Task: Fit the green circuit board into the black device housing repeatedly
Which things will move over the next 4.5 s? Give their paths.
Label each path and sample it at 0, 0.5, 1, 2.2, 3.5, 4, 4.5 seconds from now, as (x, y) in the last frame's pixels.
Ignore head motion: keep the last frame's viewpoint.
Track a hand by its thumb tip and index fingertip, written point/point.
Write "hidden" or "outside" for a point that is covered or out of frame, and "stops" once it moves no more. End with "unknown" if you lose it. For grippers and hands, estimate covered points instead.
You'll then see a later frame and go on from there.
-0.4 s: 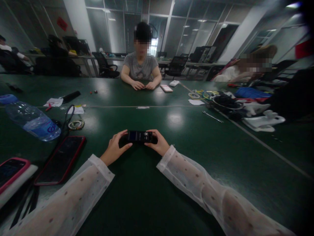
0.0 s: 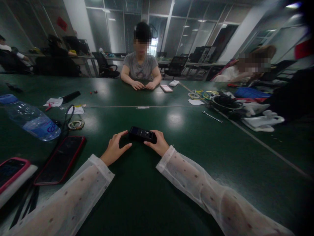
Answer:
black device housing: (142, 134) (142, 134) (150, 126) (154, 129) (151, 129) (152, 126) (150, 127)
left hand: (130, 144)/(127, 131) (131, 145)/(128, 133) (131, 145)/(129, 133) (129, 144)/(132, 136) stops
right hand: (145, 143)/(148, 134) (146, 143)/(148, 131) (153, 133)/(159, 126) (156, 135)/(161, 126) (153, 136)/(157, 127) (154, 134)/(160, 124) (151, 136)/(157, 125)

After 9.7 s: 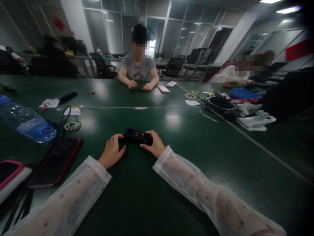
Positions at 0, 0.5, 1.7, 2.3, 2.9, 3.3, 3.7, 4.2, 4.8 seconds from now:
left hand: (124, 145)/(123, 137) (124, 145)/(124, 137) (124, 145)/(123, 137) (124, 145)/(123, 137) (123, 145)/(123, 137) (123, 145)/(123, 137) (122, 143)/(125, 137) (118, 146)/(123, 153) (116, 140)/(120, 141)

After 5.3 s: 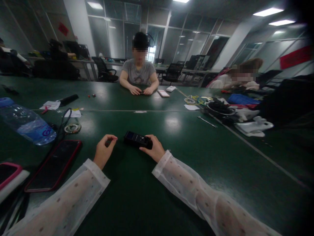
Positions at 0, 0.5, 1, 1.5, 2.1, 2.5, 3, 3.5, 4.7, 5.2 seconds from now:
left hand: (116, 139)/(116, 138) (117, 139)/(117, 138) (122, 141)/(121, 134) (125, 145)/(124, 135) (126, 145)/(125, 136) (126, 145)/(125, 135) (126, 145)/(125, 136) (127, 146)/(125, 136) (126, 145)/(125, 136) (125, 144)/(125, 135)

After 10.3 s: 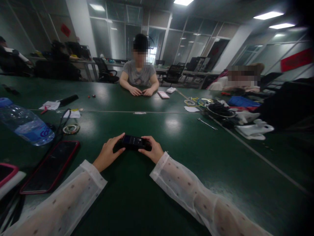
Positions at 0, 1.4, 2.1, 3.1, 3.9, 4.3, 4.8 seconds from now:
black device housing: (136, 142) (136, 142) (138, 139) (143, 135) (137, 140) (135, 142) (136, 143)
left hand: (123, 148)/(124, 134) (123, 148)/(124, 133) (122, 148)/(122, 136) (122, 147)/(124, 140) (122, 147)/(123, 137) stops
right hand: (140, 151)/(142, 138) (140, 150)/(142, 138) (141, 148)/(145, 136) (145, 143)/(151, 133) (141, 148)/(144, 136) (140, 151)/(142, 138) (140, 151)/(142, 138)

